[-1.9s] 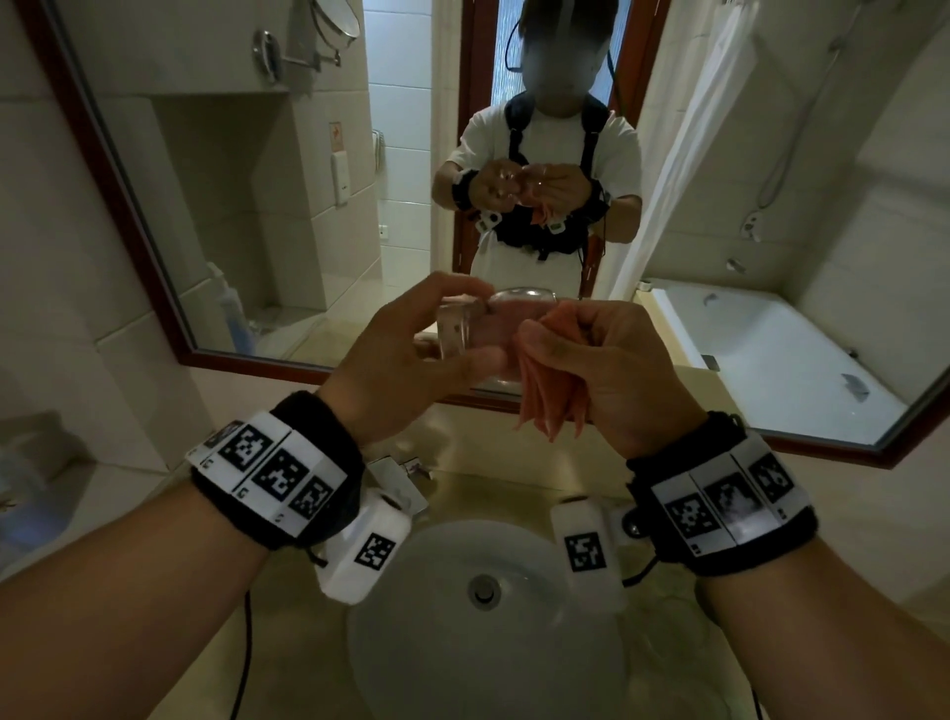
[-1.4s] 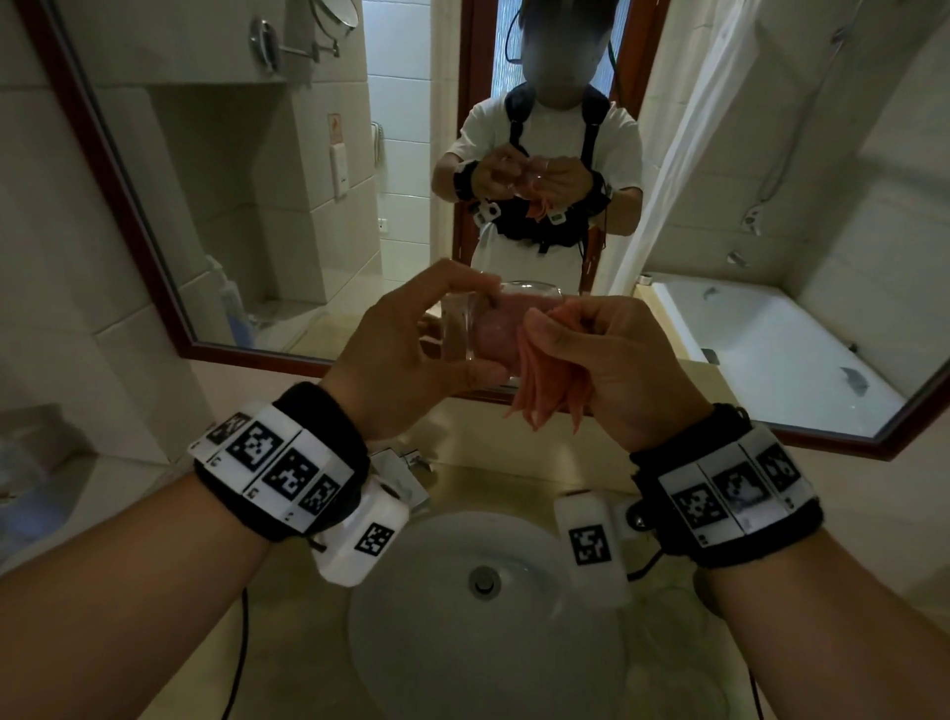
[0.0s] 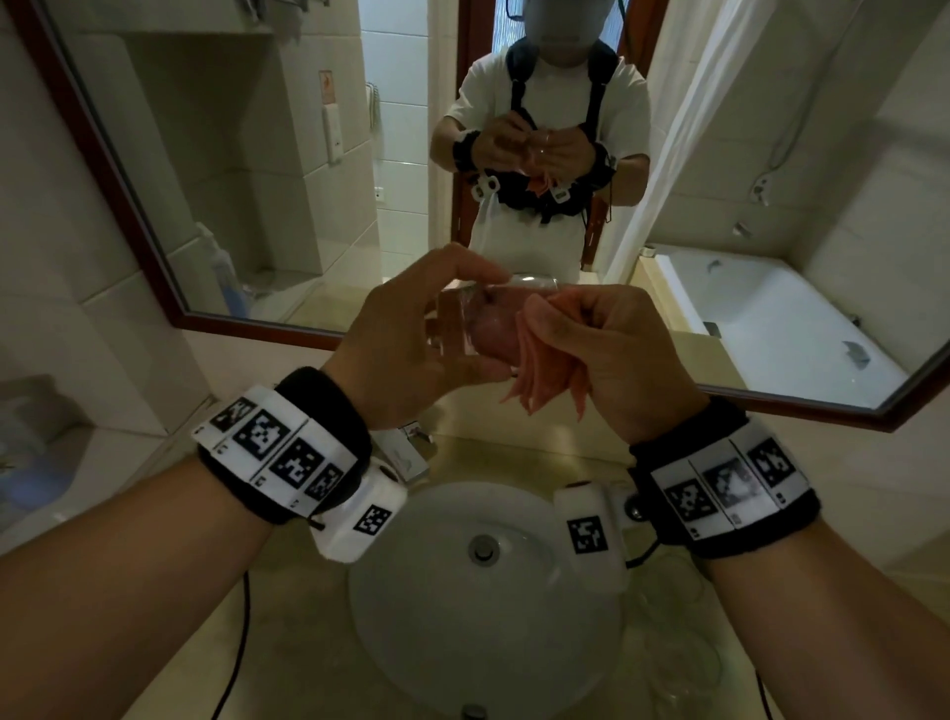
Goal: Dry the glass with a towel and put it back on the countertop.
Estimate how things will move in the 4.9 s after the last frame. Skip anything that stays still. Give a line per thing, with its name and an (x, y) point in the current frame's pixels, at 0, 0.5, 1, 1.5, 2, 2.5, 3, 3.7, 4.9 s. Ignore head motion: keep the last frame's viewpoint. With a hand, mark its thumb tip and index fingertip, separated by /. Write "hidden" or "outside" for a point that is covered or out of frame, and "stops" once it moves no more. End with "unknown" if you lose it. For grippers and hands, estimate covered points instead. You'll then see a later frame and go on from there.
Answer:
pink towel: (545, 352) (574, 371) (607, 405) (728, 451) (878, 510) (859, 535) (835, 538) (826, 551) (766, 646)
clear drinking glass: (497, 322) (518, 362) (569, 395) (631, 414) (742, 453) (709, 490) (688, 493) (712, 489) (686, 486)
clear drinking glass: (683, 668) (683, 668) (683, 668) (683, 668) (683, 668) (683, 668) (683, 668) (683, 668) (668, 654)
left hand: (518, 373)/(503, 285) (539, 420)/(557, 362) (598, 466)/(592, 357) (641, 451)/(634, 409) (763, 478)/(731, 427) (711, 503)/(708, 465) (686, 503)/(686, 477) (710, 516)/(716, 465) (661, 649)/(667, 654)
right hand: (534, 311)/(519, 320) (538, 366)/(539, 360) (603, 342)/(599, 393) (816, 396)/(754, 430) outside/(898, 501) (897, 506)/(869, 531) (864, 512)/(841, 533) (853, 511)/(827, 546) (791, 613)/(766, 611)

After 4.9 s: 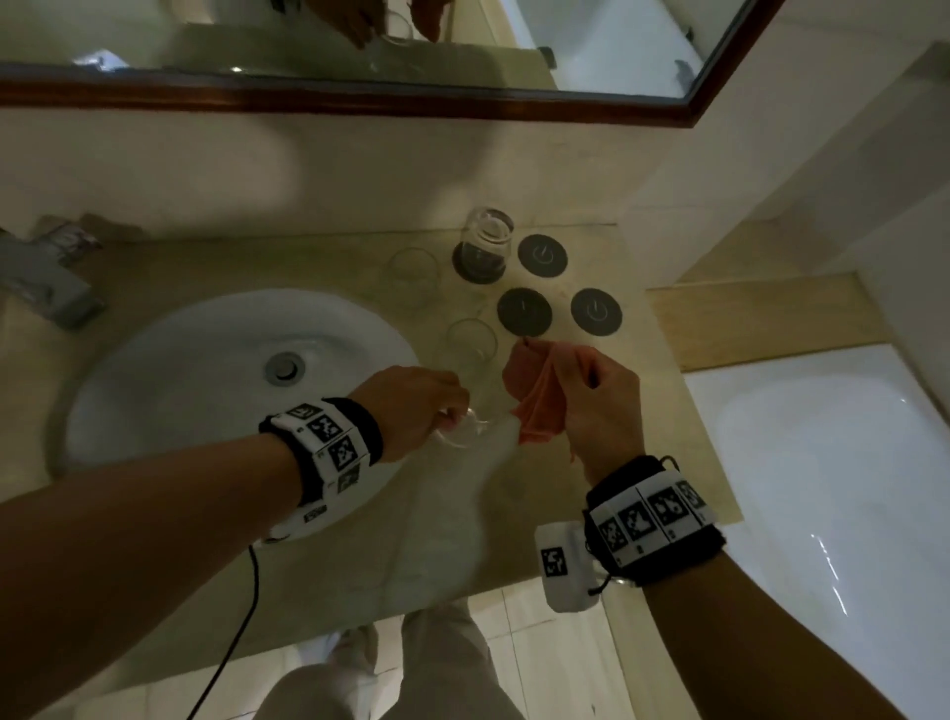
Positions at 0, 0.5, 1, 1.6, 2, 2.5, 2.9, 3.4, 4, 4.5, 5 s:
pink towel: (537, 389) (388, 155) (127, 83) outside outside outside outside outside outside outside outside
clear drinking glass: (459, 420) (289, 157) (41, 70) outside outside outside outside outside outside outside outside
left hand: (447, 419)/(454, 421) (263, 189)/(256, 190) (3, 95)/outside outside outside unknown
right hand: (563, 348)/(539, 354) (428, 87)/(382, 118) outside outside outside outside outside outside outside unknown

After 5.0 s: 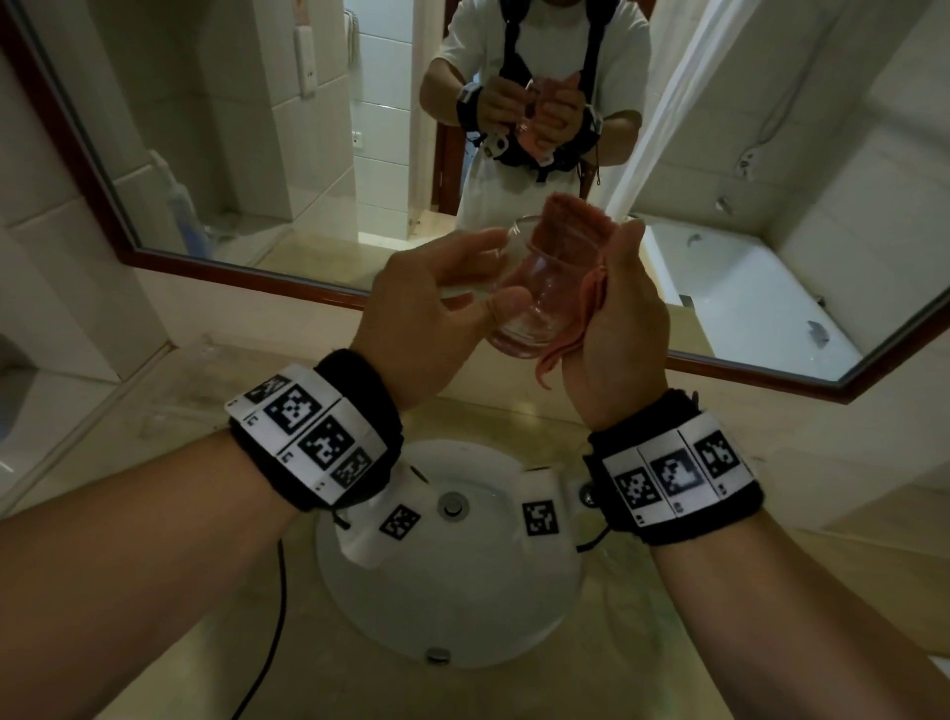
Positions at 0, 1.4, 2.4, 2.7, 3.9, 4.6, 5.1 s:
pink towel: (572, 278) (590, 264) (595, 254) (580, 240) (570, 256) (567, 268) (558, 290)
clear drinking glass: (542, 290) (556, 285) (562, 270) (534, 246) (532, 257) (529, 263) (501, 286)
left hand: (530, 292)/(505, 231) (568, 310)/(541, 222) (557, 285)/(520, 215) (591, 289)/(526, 196) (553, 250)/(505, 220) (572, 286)/(516, 200) (538, 276)/(516, 239)
right hand: (631, 229)/(554, 228) (639, 212)/(555, 213) (644, 189)/(561, 203) (628, 210)/(578, 191) (622, 209)/(546, 207) (620, 224)/(556, 218) (587, 228)/(526, 257)

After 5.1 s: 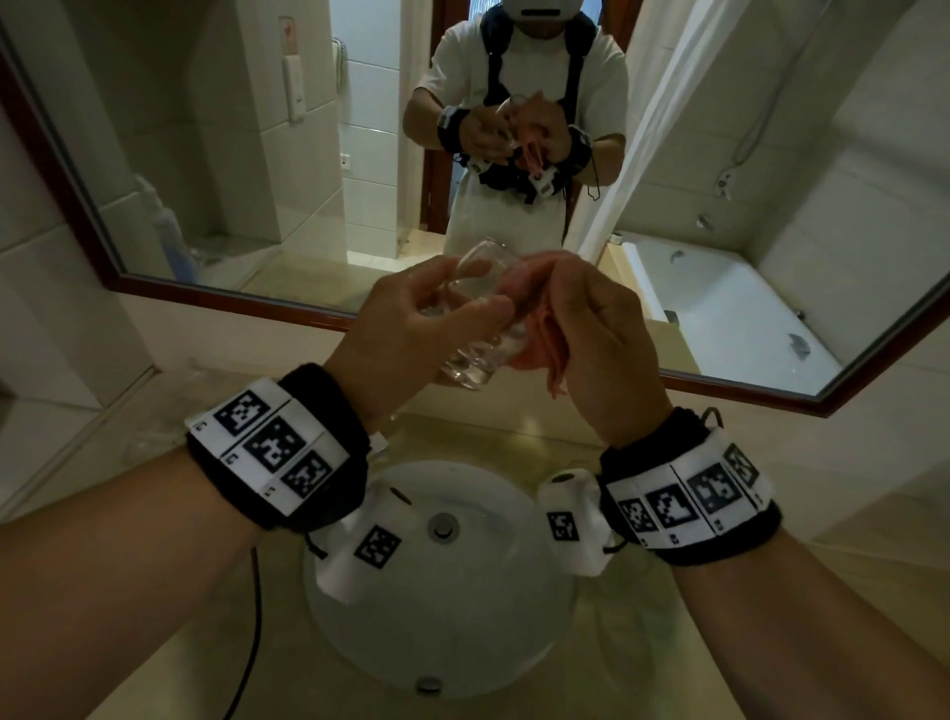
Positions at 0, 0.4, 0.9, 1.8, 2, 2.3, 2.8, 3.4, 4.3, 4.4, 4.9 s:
pink towel: (539, 319) (536, 357) (541, 368) (546, 377) (543, 374) (543, 375) (549, 383) (554, 393) (566, 401) (577, 408) (592, 410)
clear drinking glass: (484, 315) (482, 319) (488, 330) (496, 335) (497, 334) (498, 336) (498, 343) (501, 347) (508, 354) (522, 358) (538, 355)
left hand: (518, 306)/(498, 268) (530, 364)/(504, 275) (486, 298)/(490, 312) (502, 363)/(490, 306) (504, 381)/(493, 299) (490, 311)/(488, 321) (512, 316)/(492, 310) (515, 357)/(489, 299) (513, 319)/(516, 334) (528, 376)/(521, 323) (539, 329)/(536, 329)
right hand: (565, 259)/(506, 288) (507, 310)/(487, 337) (520, 320)/(505, 303) (533, 333)/(501, 320) (533, 327)/(507, 315) (519, 340)/(496, 324) (525, 339)/(498, 326) (528, 345)/(502, 331) (537, 364)/(517, 343) (548, 361)/(518, 347) (567, 364)/(539, 345)

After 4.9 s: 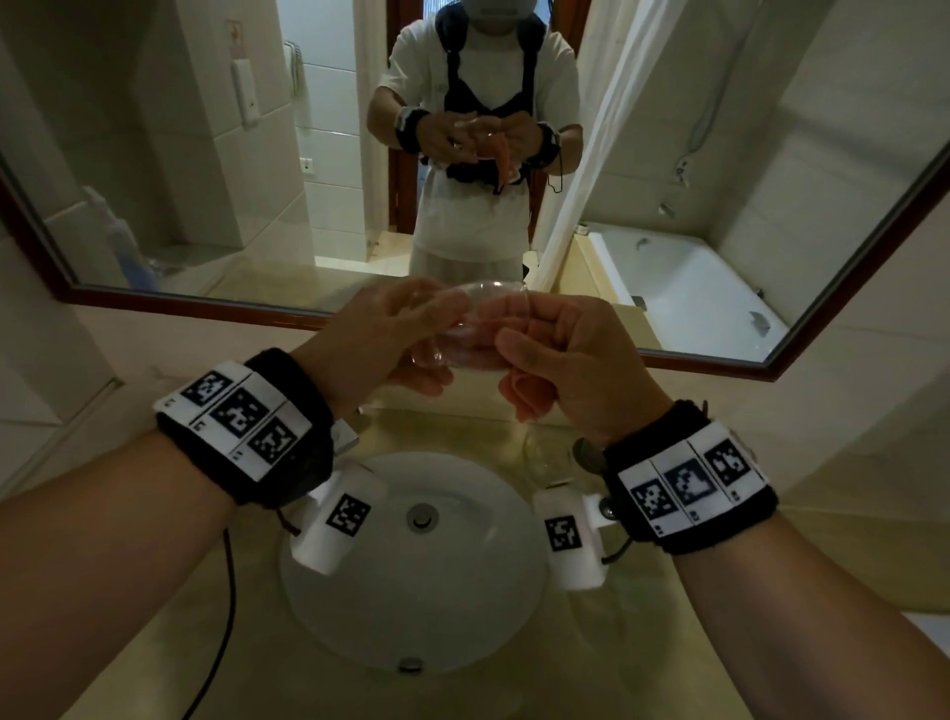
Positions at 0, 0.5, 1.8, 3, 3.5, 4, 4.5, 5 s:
pink towel: (522, 371) (537, 378) (533, 388) (765, 506) (790, 551) (756, 551) (742, 544) (733, 530)
clear drinking glass: (472, 325) (485, 333) (482, 349) (691, 415) (698, 439) (663, 454) (662, 454) (656, 448)
left hand: (466, 298)/(473, 303) (492, 295)/(483, 302) (482, 308)/(490, 340) (719, 437)/(697, 386) (705, 454)/(709, 419) (668, 465)/(667, 438) (666, 466)/(665, 437) (671, 448)/(662, 411)
right hand: (495, 329)/(472, 315) (511, 330)/(486, 321) (502, 349)/(481, 331) (796, 486)/(775, 475) (812, 534)/(802, 519) (770, 534)/(761, 520) (756, 525)/(747, 513) (747, 507)/(736, 500)

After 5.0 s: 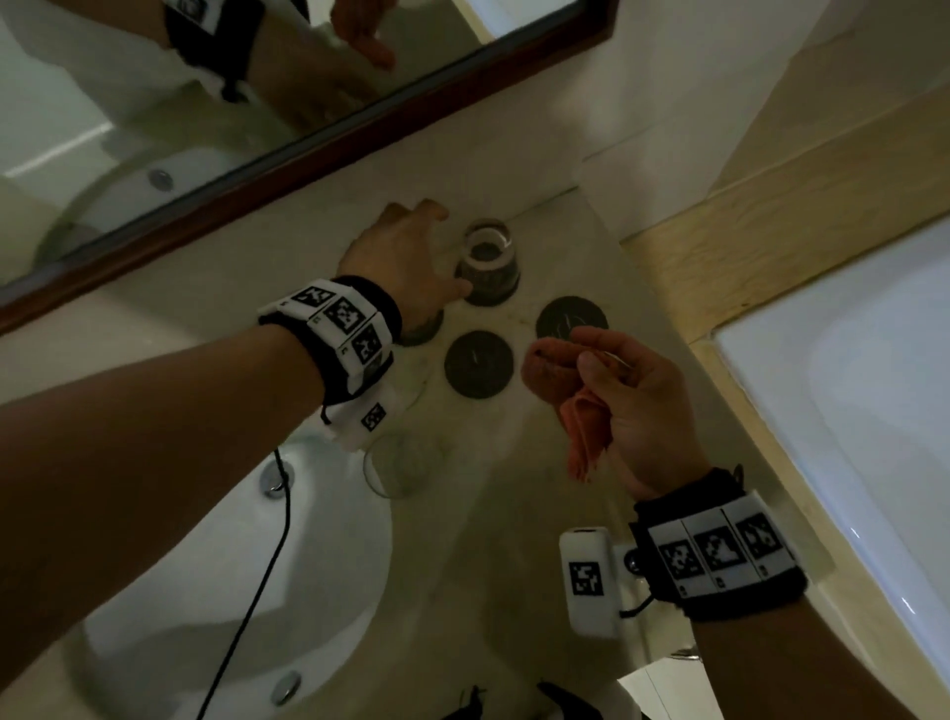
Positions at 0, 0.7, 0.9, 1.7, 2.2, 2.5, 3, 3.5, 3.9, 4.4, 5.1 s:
pink towel: (573, 401) (450, 478) (447, 481) (257, 547) outside outside outside outside outside outside outside
clear drinking glass: (399, 463) (399, 463) (405, 461) (171, 552) (7, 636) outside outside outside outside outside outside
left hand: (468, 284)/(442, 215) (399, 527)/(403, 426) (416, 511)/(405, 429) (192, 606)/(171, 520) (27, 711)/(5, 580) outside outside outside outside outside outside
right hand: (588, 353)/(575, 339) (450, 433)/(439, 414) (447, 437)/(435, 421) (248, 492)/(223, 486) outside outside outside outside outside outside outside

